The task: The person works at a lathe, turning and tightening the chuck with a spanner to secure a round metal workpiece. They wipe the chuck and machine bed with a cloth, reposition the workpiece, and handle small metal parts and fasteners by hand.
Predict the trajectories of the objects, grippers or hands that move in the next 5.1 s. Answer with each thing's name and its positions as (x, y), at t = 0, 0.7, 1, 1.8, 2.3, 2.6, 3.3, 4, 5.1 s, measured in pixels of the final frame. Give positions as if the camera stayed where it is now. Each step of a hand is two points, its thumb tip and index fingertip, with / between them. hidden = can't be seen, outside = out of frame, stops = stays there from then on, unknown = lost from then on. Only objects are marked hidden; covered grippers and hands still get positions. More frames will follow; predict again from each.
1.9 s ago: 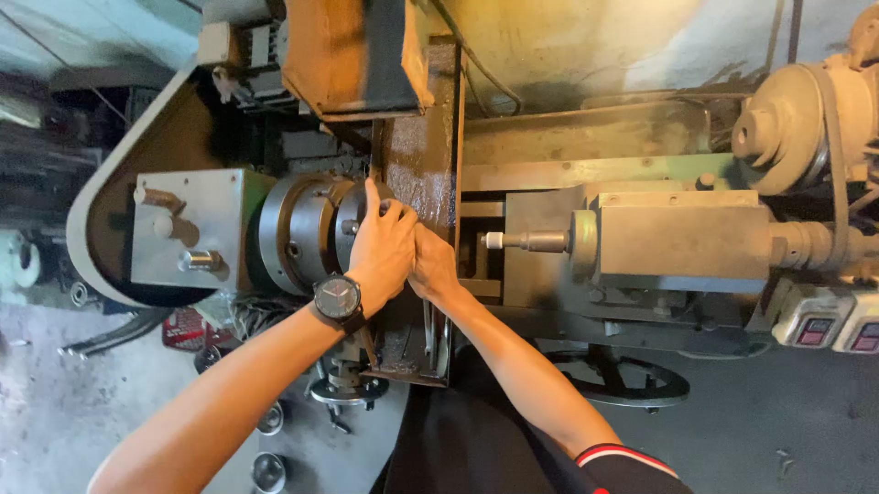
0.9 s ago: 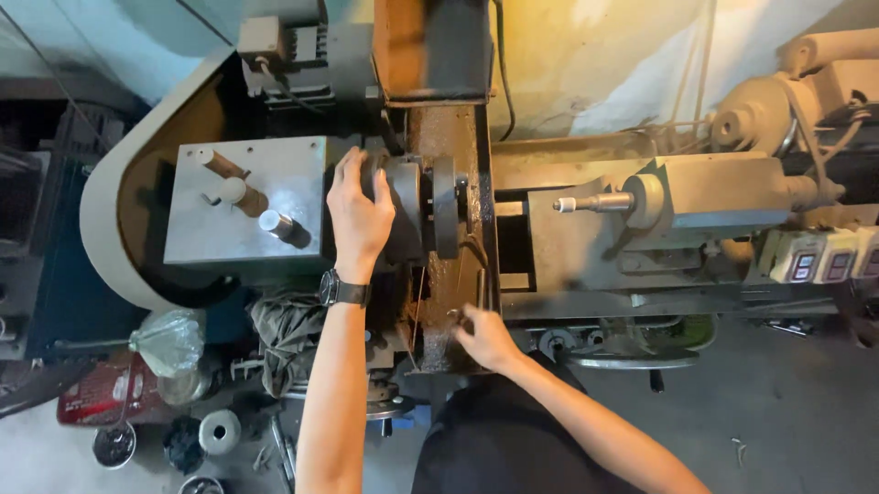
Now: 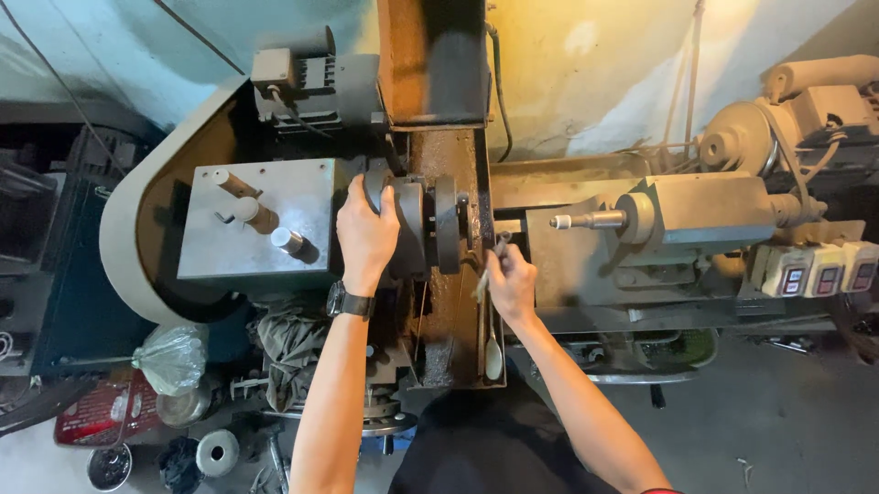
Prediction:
small silver spanner: (490, 268) (474, 229) (474, 235) (479, 238) (472, 230) (485, 237) (476, 232) (485, 242) (475, 236)
right hand: (490, 256)/(490, 258) (474, 265)/(475, 229) (467, 264)/(470, 245) (482, 265)/(483, 230) (471, 263)/(475, 235) (486, 258)/(486, 233) (479, 261)/(478, 239) (485, 260)/(487, 232) (475, 258)/(473, 237)

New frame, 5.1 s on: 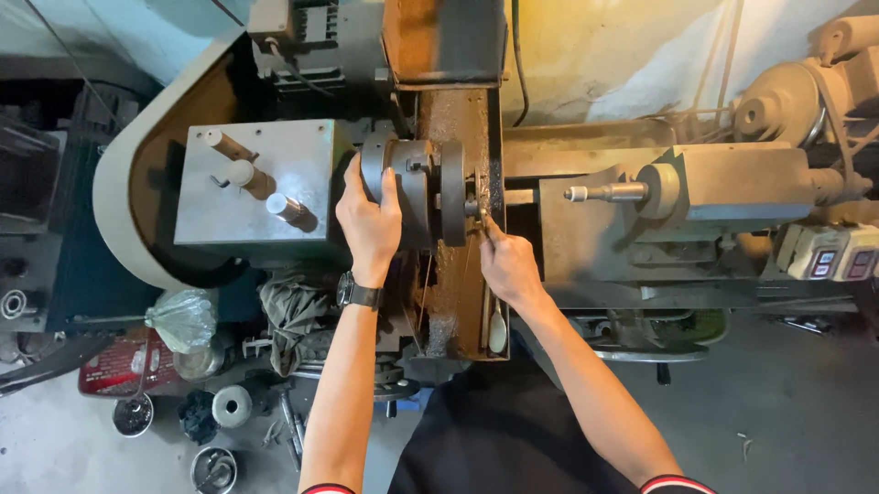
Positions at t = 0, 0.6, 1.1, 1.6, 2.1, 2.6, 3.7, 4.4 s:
round metal lathe chuck: (416, 192) (414, 191) (415, 193) (415, 197) (429, 190) (443, 189) (419, 193) (433, 184)
small silver spanner: (483, 213) (482, 294) (473, 316) stops
dark steel rod: hidden hidden hidden (550, 277) (548, 269) (553, 260) (472, 94) (511, 87)
left hand: (387, 172)/(362, 152) (384, 169)/(359, 150) (386, 169)/(363, 151) (402, 133)/(370, 124) (402, 219)/(379, 210) (400, 158)/(383, 139) (404, 133)/(376, 133) (409, 158)/(381, 152)
right hand: (482, 237)/(481, 215) (492, 260)/(487, 245) (478, 311)/(491, 293) (547, 306)/(548, 297) (546, 271)/(536, 270) (548, 260)/(539, 264) (467, 107)/(476, 118) (504, 88)/(505, 100)

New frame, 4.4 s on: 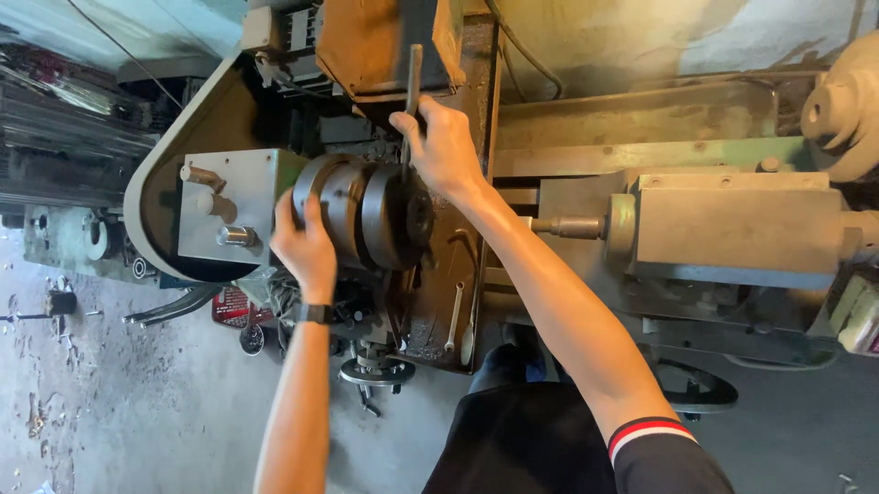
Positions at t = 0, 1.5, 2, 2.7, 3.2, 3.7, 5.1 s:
dark steel rod: (411, 110) (390, 119) (429, 119) (453, 120) (391, 124) (422, 99) (454, 130)
left hand: (318, 195)/(300, 188) (324, 161)/(310, 165) (312, 221)/(291, 210) (313, 187)/(298, 169) (323, 160)/(309, 165) (322, 163)/(306, 169) (329, 163)/(312, 155)
right hand: (396, 115)/(411, 124) (384, 133)/(394, 140) (414, 113)/(423, 125) (436, 115)/(451, 134) (383, 135)/(398, 143) (404, 93)/(413, 110) (436, 126)/(445, 143)

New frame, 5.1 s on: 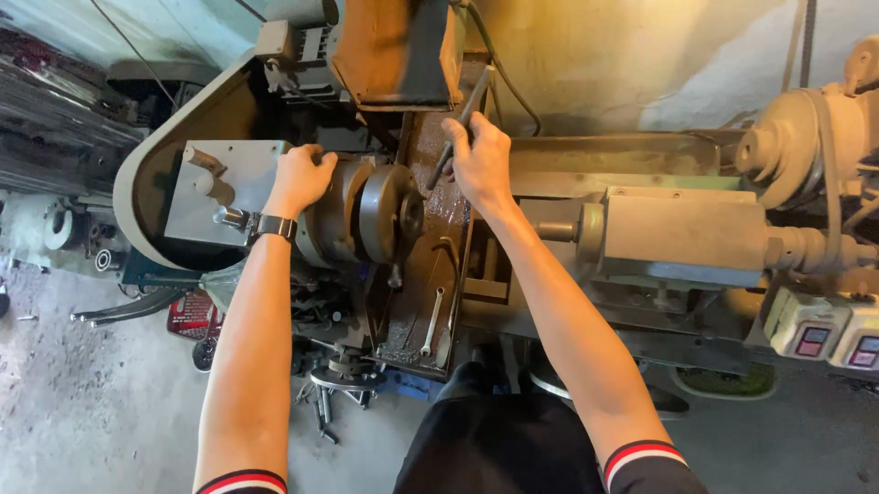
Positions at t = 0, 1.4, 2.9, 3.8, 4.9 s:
dark steel rod: (460, 126) (444, 115) (459, 111) (479, 137) (475, 133)
left hand: (335, 155)/(319, 147) (337, 270)/(313, 254) (329, 152)/(312, 154) (319, 153)/(305, 139) (306, 253)/(280, 240)
right hand: (445, 120)/(450, 137) (430, 107)/(437, 126) (446, 105)/(448, 121) (466, 129)/(464, 141) (463, 128)/(461, 137)

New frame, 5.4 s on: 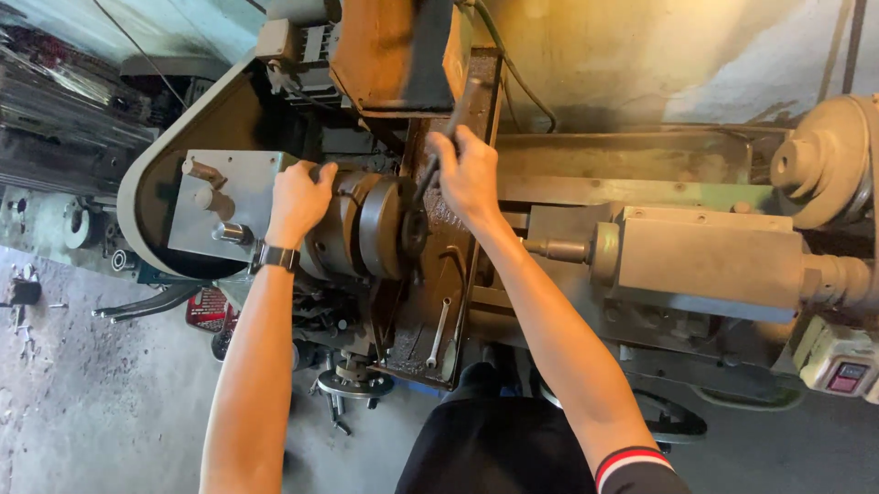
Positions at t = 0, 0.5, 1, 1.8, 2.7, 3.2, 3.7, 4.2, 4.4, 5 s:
small silver spanner: (439, 332) (439, 332) (439, 332) (439, 332) (439, 332) (445, 332) (424, 330) (426, 242) (429, 239) (439, 243)
dark steel rod: (445, 141) (414, 124) (409, 134) (449, 134) (434, 358) hidden hidden hidden hidden hidden
left hand: (332, 164)/(316, 166) (326, 170)/(310, 168) (324, 179)/(306, 176) (368, 320)/(357, 302) (338, 170)/(325, 176) (313, 177)/(301, 175) (314, 184)/(301, 182) stops
right hand: (433, 134)/(434, 147) (397, 125)/(410, 144) (392, 140)/(410, 158) (435, 126)/(442, 144) (429, 350)/(416, 341) (450, 297)/(455, 288) (416, 333)/(419, 325) (427, 262)/(430, 246) (430, 259)/(434, 243) (439, 260)/(441, 247)

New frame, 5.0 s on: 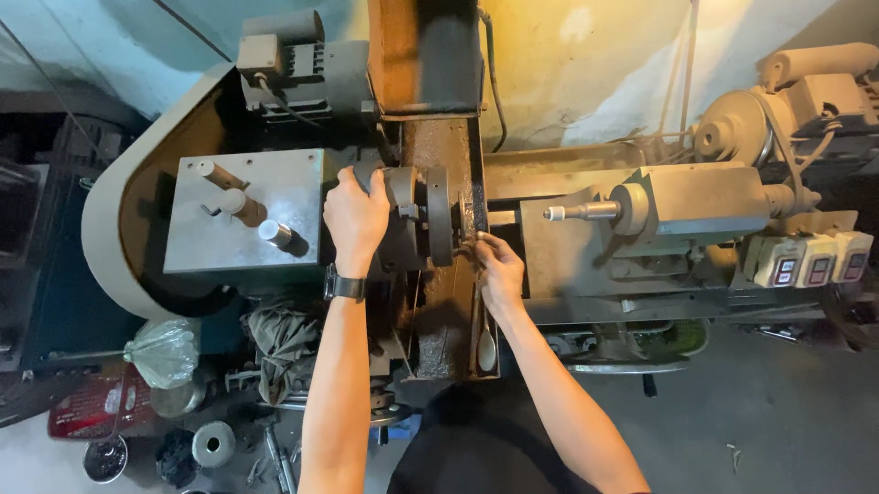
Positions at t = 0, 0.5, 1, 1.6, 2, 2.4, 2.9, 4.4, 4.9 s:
round metal lathe chuck: (408, 217) (401, 217) (404, 218) (397, 218) (405, 224) (403, 224) (403, 216) (388, 233) (388, 233)
small silver spanner: (472, 233) (469, 228) (464, 230) (479, 234) (467, 235) (466, 234) (469, 311) (460, 316) (460, 316)
grey-green cloth rag: (282, 350) (282, 350) (282, 350) (282, 350) (282, 350) (282, 350) (282, 350) (476, 401) (552, 361)
left hand: (378, 172)/(353, 170) (379, 215)/(348, 193) (377, 180)/(350, 171) (376, 235)/(343, 217) (378, 188)/(353, 178) (375, 197)/(352, 181) (365, 208)/(345, 193) (444, 332)/(434, 292) (562, 406)/(573, 374)
right hand: (479, 247)/(476, 237) (479, 238)/(476, 228) (467, 241)/(466, 237) (484, 242)/(481, 234) (473, 245)/(472, 233) (468, 243)/(465, 234) (471, 293)/(480, 275) (718, 423)/(693, 419) (598, 355)/(583, 272)

